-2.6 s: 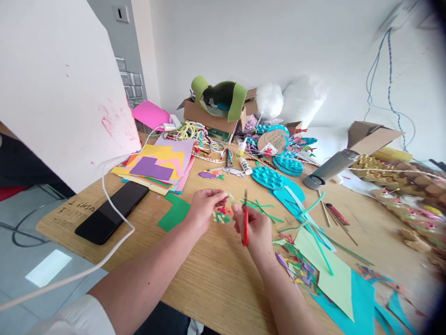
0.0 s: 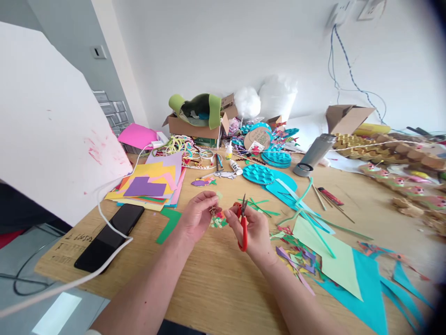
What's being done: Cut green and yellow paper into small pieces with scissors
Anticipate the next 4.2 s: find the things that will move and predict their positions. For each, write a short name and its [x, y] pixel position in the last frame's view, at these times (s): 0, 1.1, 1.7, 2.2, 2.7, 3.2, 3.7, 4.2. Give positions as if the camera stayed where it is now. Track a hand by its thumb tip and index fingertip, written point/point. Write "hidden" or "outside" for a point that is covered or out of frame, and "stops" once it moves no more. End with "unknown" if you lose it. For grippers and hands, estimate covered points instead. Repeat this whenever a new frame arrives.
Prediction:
red-handled scissors: [244, 223] [229, 225] [230, 226] [232, 225] [233, 226] [234, 223] stops
left hand: [219, 199]/[216, 196] [218, 196]/[216, 197] [219, 198]/[217, 201] [223, 203]/[220, 204] [220, 200]/[218, 202] [223, 204]/[220, 207] stops
right hand: [223, 213]/[228, 220] [211, 219]/[222, 234] [212, 216]/[224, 233] [213, 214]/[227, 231] [212, 216]/[222, 234] [215, 212]/[220, 233] stops

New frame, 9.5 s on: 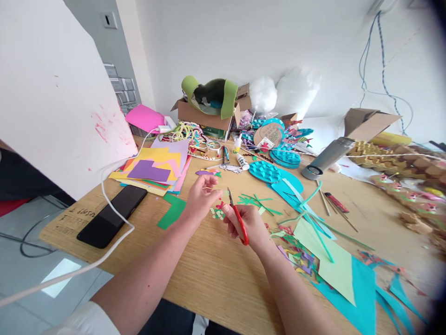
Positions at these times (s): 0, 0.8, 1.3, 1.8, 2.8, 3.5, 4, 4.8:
small light green paper piece: [215, 187] [226, 191] stops
left hand: [222, 191]/[218, 183] [229, 197]/[225, 200] [231, 198]/[226, 202] [230, 198]/[225, 198] stops

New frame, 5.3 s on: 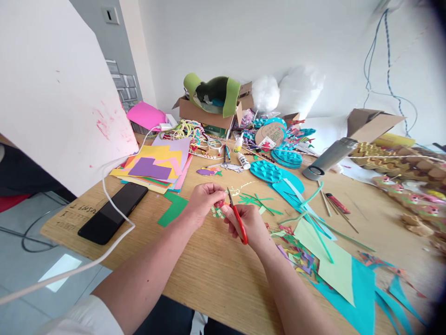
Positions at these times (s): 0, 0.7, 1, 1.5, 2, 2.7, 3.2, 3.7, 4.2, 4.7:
red-handled scissors: [238, 217] [237, 217] [237, 217] [237, 217] [237, 217] [249, 209] [260, 206] [274, 205] [381, 226] outside
left hand: [229, 195]/[225, 196] [229, 195]/[225, 197] [231, 196]/[227, 197] [230, 196]/[226, 197] [229, 195]/[226, 196] [225, 194]/[223, 199] [216, 209]/[218, 213] [220, 203]/[222, 204] [244, 229]/[243, 224] [252, 213]/[250, 218]
right hand: [217, 208]/[228, 224] [217, 207]/[227, 224] [218, 207]/[227, 223] [217, 208]/[228, 224] [217, 208]/[230, 225] [230, 197]/[235, 214] [246, 190]/[244, 207] [265, 188]/[255, 203] [370, 195]/[326, 213] outside

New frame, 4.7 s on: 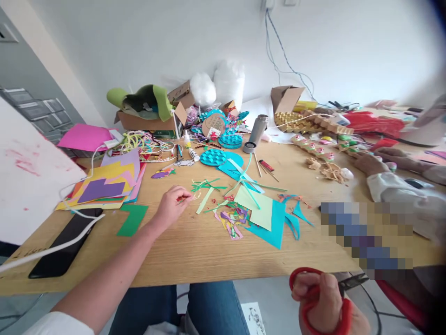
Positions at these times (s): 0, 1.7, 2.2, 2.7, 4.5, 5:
red-handled scissors: [330, 294] hidden [240, 268] [223, 253] [180, 195] [179, 194]
left hand: [193, 197]/[193, 201] [235, 204]/[237, 200] [194, 237]/[197, 233] [158, 253]/[165, 248] [39, 207]/[50, 200] [112, 174]/[119, 163]

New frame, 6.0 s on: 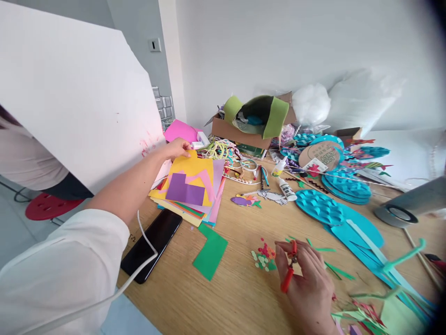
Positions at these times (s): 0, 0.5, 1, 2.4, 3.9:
red-handled scissors: [291, 265] [290, 267] [298, 266] hidden [372, 281]
yellow paper sheet: [190, 170] [191, 158] [196, 151] hidden [304, 261]
left hand: [191, 158]/[189, 155] [178, 139]/[176, 138] [185, 143]/[179, 139] [215, 194]/[252, 211] [251, 224]/[257, 216]
right hand: [278, 249]/[280, 250] [278, 250]/[279, 253] [279, 247]/[278, 241] unknown

